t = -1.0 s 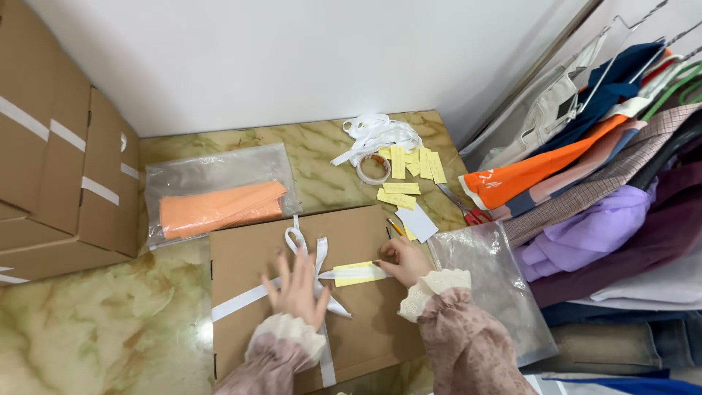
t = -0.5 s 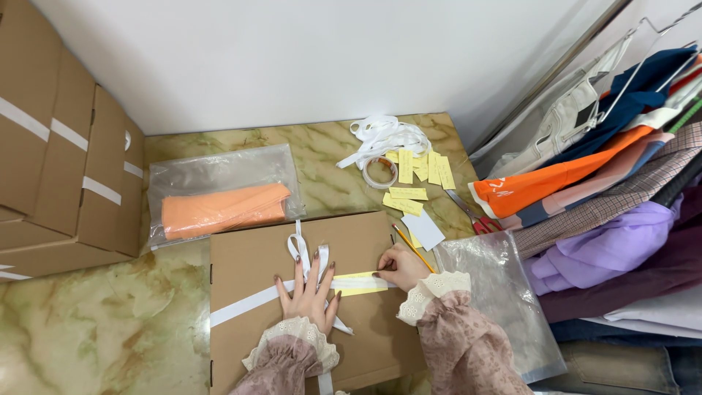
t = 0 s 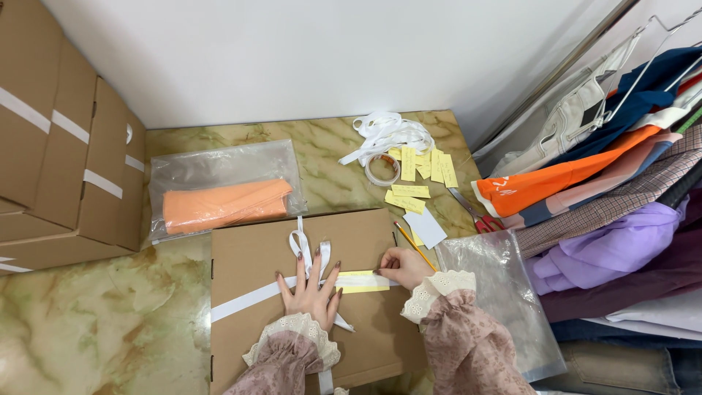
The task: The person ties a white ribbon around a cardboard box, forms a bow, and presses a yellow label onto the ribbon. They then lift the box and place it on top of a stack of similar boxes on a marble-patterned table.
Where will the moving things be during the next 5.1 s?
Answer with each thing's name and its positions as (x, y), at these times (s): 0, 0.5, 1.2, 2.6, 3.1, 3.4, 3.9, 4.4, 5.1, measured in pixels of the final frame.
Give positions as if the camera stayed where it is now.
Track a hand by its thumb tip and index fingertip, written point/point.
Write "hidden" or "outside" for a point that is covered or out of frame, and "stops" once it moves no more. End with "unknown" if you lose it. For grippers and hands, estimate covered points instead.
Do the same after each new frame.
yellow paper label: (363, 282) (364, 282) (365, 256) (419, 196) stops
left hand: (338, 290)/(338, 265) (338, 290)/(337, 265) (341, 289)/(334, 260) (326, 288)/(310, 256) (320, 295)/(315, 270) (321, 295)/(315, 270) (321, 295)/(316, 271) (322, 297)/(309, 268) (321, 296)/(301, 269)
right hand: (378, 272)/(385, 272) (377, 273)/(379, 273) (379, 258)/(384, 259) (372, 270)/(371, 266) (325, 259)/(334, 265) (331, 257)/(329, 259) (357, 194)/(357, 198) (340, 212)/(353, 192) (318, 259)/(314, 254)

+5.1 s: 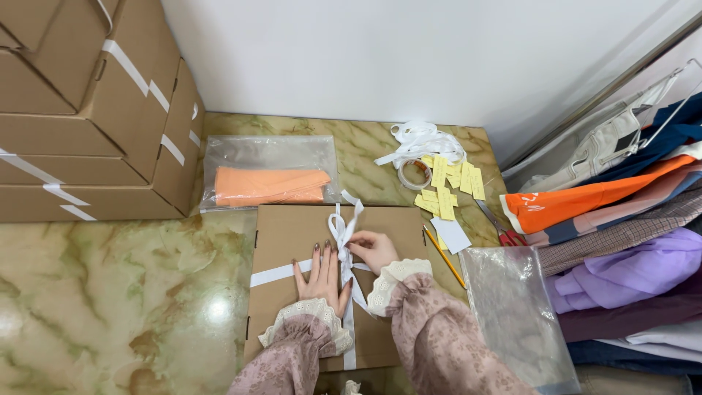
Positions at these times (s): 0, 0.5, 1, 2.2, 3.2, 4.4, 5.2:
left hand: (349, 280)/(334, 251) (347, 282)/(342, 253) (348, 284)/(336, 255) (337, 284)/(335, 254) (341, 284)/(333, 253) (344, 269)/(342, 267) (345, 267)/(342, 270)
right hand: (348, 246)/(345, 242) (357, 251)/(352, 245) (353, 282)/(356, 287) (389, 298)/(388, 299) (362, 273)/(360, 257) (354, 279)/(358, 274) (354, 277)/(359, 272)

